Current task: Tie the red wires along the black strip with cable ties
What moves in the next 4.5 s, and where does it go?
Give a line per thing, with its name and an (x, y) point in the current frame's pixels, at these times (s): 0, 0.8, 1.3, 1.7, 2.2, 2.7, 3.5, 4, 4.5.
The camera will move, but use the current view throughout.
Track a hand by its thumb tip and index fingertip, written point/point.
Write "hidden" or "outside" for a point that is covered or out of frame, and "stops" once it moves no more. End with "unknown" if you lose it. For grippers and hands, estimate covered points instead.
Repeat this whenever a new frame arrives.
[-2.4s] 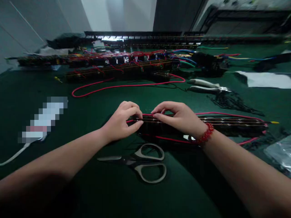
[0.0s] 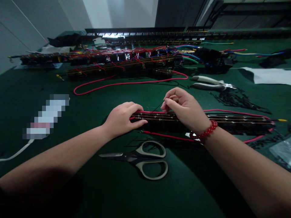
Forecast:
black strip with red wires: (205, 124) (204, 123) (197, 123) (197, 123) stops
black cable tie: (159, 105) (160, 109) (153, 115) (151, 117) (149, 114) (148, 112) (147, 110) (149, 111) (149, 112)
left hand: (145, 120)/(142, 113) (144, 120)/(144, 113) (141, 122)/(142, 116) (142, 122)/(145, 112) (141, 121)/(146, 112) (142, 121)/(147, 111) (142, 122)/(147, 105) (142, 123)/(148, 110) (143, 122)/(148, 111)
right hand: (164, 101)/(165, 100) (162, 105)/(163, 105) (156, 117)/(155, 118) (154, 119)/(153, 122) (154, 120)/(153, 122) (152, 117)/(151, 118) (152, 113)/(149, 115) (152, 112)/(151, 112) (152, 112)/(152, 112)

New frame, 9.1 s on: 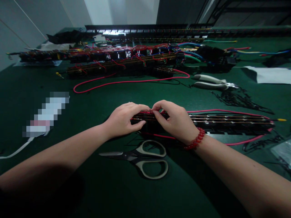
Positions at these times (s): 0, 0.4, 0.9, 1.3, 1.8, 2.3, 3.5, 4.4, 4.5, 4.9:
black strip with red wires: (198, 122) (198, 122) (198, 122) (198, 122) (198, 122) (198, 122) (197, 122) (204, 125) stops
black cable tie: (151, 110) (151, 111) (150, 110) (150, 109) (150, 109) (150, 109) (148, 107) (149, 105) (149, 105) (148, 107)
left hand: (143, 121)/(149, 111) (143, 121)/(149, 113) (144, 121)/(148, 113) (143, 120)/(148, 113) (144, 120)/(150, 113) (143, 121)/(148, 114) (144, 120)/(143, 111) (142, 110)/(144, 108) (144, 108)/(145, 107) (145, 107)/(145, 110)
right hand: (155, 111)/(153, 111) (155, 111)/(153, 111) (155, 112)/(153, 112) (155, 111)/(153, 111) (155, 110)/(154, 110) (156, 109)/(154, 110) (153, 113)/(152, 109) (149, 120)/(148, 116) stops

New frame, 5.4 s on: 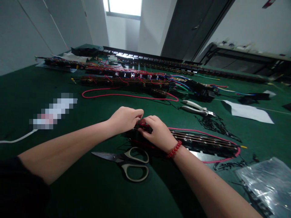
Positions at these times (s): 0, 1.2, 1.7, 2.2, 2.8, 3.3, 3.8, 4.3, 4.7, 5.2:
left hand: (138, 117)/(138, 119) (139, 118)/(141, 115) (137, 123)/(139, 121) (136, 129)/(135, 125) stops
right hand: (140, 129)/(141, 126) (140, 129)/(140, 125) (139, 129)/(140, 126) (139, 129)/(139, 125) (139, 129)/(139, 125) (139, 128)/(139, 125) (140, 128)/(139, 125) (140, 163)/(138, 154) (135, 162)/(132, 155) (131, 163)/(131, 156)

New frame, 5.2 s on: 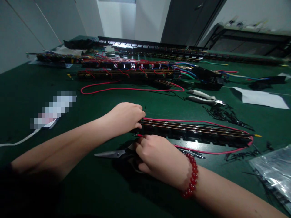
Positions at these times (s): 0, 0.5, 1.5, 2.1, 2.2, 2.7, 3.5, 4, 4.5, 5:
grey-handled scissors: (127, 154) (125, 154) (179, 135) (177, 125) (175, 125) (172, 125) (170, 124) stops
black strip with red wires: (186, 131) (186, 131) (185, 129) (176, 132) (175, 132) (172, 132) (184, 133) stops
left hand: (141, 124)/(140, 120) (141, 125)/(141, 119) (142, 125)/(140, 119) (135, 124)/(135, 126) stops
right hand: (139, 160)/(139, 153) (138, 156)/(135, 149) (194, 143)/(191, 137) (180, 136)/(189, 131) (177, 137)/(187, 133) (174, 136)/(183, 133) (167, 132)/(179, 131) (166, 133)/(179, 131) (167, 133)/(178, 130) (169, 133)/(179, 129)

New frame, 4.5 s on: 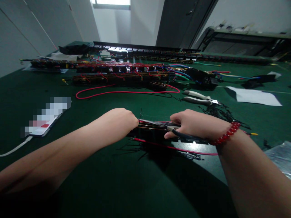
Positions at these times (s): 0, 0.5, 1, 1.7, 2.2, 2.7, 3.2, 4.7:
grey-handled scissors: (165, 127) (165, 126) (165, 126) (165, 126) (166, 126) (166, 125) (163, 123) (148, 118)
black strip with red wires: (181, 136) (181, 136) (181, 136) (181, 136) (181, 137) (181, 137) (180, 137) (171, 130)
left hand: (131, 126)/(130, 130) (131, 126)/(131, 129) (131, 125)/(130, 129) (130, 125)/(130, 128) (129, 124)/(129, 128) (131, 124)/(129, 128) (130, 126)/(131, 130) (126, 108)/(129, 111)
right hand: (164, 135)/(175, 131) (165, 136)/(176, 130) (165, 136)/(176, 131) (166, 135)/(176, 131) (166, 135)/(176, 133) (165, 135)/(176, 132) (162, 132)/(175, 127) (141, 124)/(151, 124)

